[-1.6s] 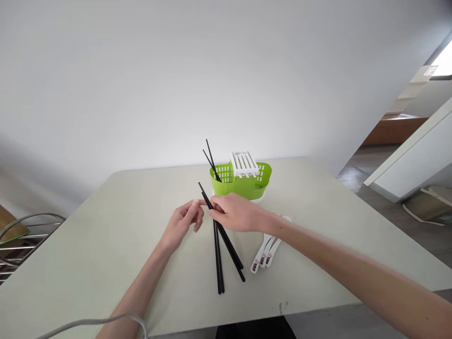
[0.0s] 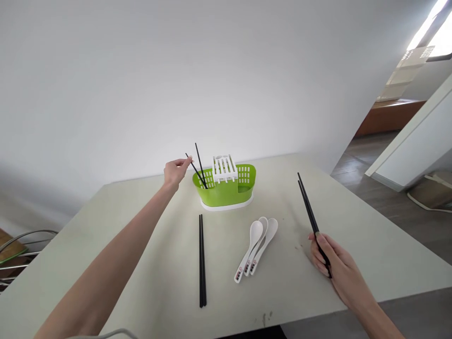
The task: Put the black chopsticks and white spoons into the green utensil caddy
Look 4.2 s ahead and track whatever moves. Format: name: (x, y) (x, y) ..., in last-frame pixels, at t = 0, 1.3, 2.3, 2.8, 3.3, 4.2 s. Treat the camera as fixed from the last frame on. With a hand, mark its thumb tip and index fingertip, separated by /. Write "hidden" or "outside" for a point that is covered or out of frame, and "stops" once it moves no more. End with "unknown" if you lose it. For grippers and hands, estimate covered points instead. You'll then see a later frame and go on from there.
pair of black chopsticks: (314, 223) (310, 227) (250, 229) (231, 234) (229, 233) (173, 165)
left hand: (193, 156)/(192, 163) (196, 159)/(195, 163) (234, 206)/(242, 215) (213, 206)/(214, 224) (207, 202)/(210, 219) (159, 149)/(161, 157)
right hand: (317, 236)/(310, 243) (315, 237)/(306, 244) (266, 251)/(256, 262) (248, 254)/(231, 252) (248, 253)/(232, 254) (298, 236)/(293, 240)

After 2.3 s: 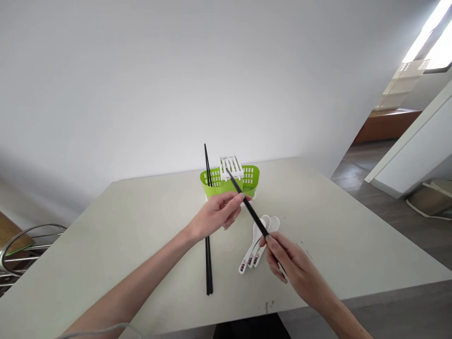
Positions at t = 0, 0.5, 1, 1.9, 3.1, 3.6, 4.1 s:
pair of black chopsticks: (256, 218) (239, 223) (237, 223) (185, 162) (201, 170) stops
pair of black chopsticks: (208, 255) (208, 255) (208, 255) (208, 255) (208, 255) (188, 262) (180, 230)
left hand: (243, 197)/(249, 207) (224, 198)/(223, 215) (218, 194)/(220, 210) (173, 148)/(174, 155) (203, 195)/(194, 203) (197, 237)/(198, 238) (191, 219)/(184, 227)
right hand: (270, 237)/(261, 250) (254, 240)/(238, 242) (254, 240)/(239, 243) (299, 231)/(294, 235) (292, 239)/(289, 240) stops

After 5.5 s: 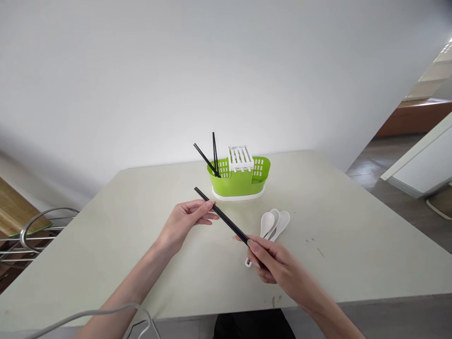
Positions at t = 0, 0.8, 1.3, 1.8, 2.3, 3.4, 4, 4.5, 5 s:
pair of black chopsticks: (226, 219) (189, 155) (206, 160) (203, 157) stops
white soup spoon: (264, 229) (264, 229) (264, 229) (264, 229) (264, 229) (238, 218) (207, 152) (195, 163) hidden
left hand: (215, 203)/(216, 209) (177, 144)/(175, 150) (207, 157)/(204, 162) (205, 162)/(200, 169) (185, 199)/(188, 209) (190, 204)/(192, 215) stops
right hand: (248, 241)/(232, 244) (315, 245)/(310, 240) (315, 246)/(309, 243) (315, 244)/(309, 244) (298, 228)/(295, 227) (245, 189)/(256, 202) (208, 130)/(215, 140) (198, 159)/(205, 165) (211, 169)/(201, 169)

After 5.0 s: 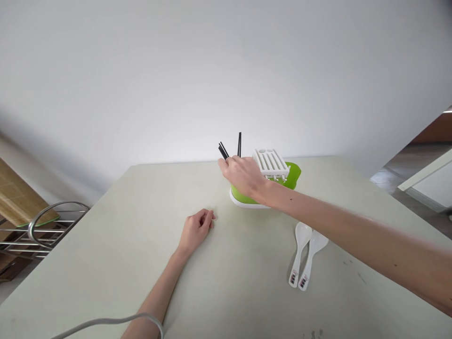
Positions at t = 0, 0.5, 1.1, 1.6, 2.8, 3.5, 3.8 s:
white soup spoon: (311, 256) (311, 256) (311, 256) (313, 252) (254, 160) hidden hidden
right hand: (239, 171)/(226, 170) (233, 177)/(227, 176) (316, 214)/(308, 213) (318, 234)/(315, 235) (276, 143)/(259, 146) (244, 173)/(237, 175) (240, 176)/(239, 175)

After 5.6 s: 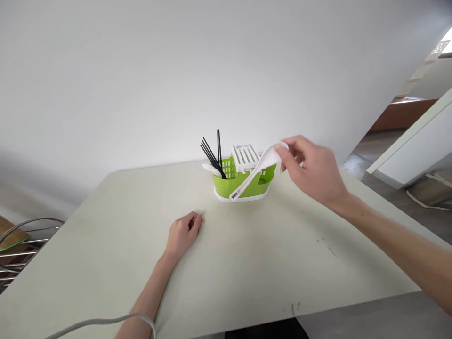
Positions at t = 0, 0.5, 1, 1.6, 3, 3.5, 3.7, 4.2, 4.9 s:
white soup spoon: (259, 168) (229, 163) (224, 174) stops
right hand: (277, 149)/(277, 156) (233, 147)/(232, 155) (228, 169)/(225, 180) (238, 181)/(227, 180) (276, 209)/(272, 210) stops

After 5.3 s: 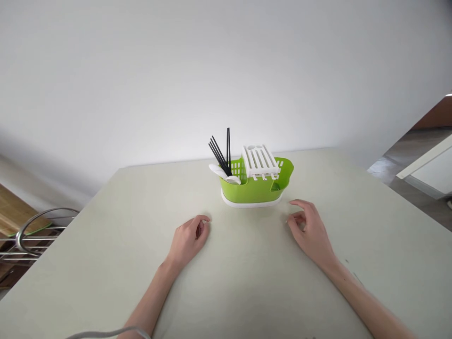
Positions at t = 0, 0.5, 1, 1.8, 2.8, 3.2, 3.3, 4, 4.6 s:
green utensil caddy: (254, 181) (254, 181) (254, 181) (254, 181) (293, 170) (297, 170) stops
left hand: (206, 225)/(209, 225) (206, 224)/(208, 225) (207, 223)/(209, 224) (203, 225)/(205, 226) (183, 232)/(187, 232) (184, 232)/(188, 232) stops
right hand: (290, 217)/(289, 205) (268, 211)/(272, 185) (266, 210)/(276, 186) (272, 208)/(279, 185) (296, 199)/(319, 182) (271, 215)/(276, 202) (272, 216)/(276, 202) (276, 216)/(278, 203) (276, 216)/(278, 203)

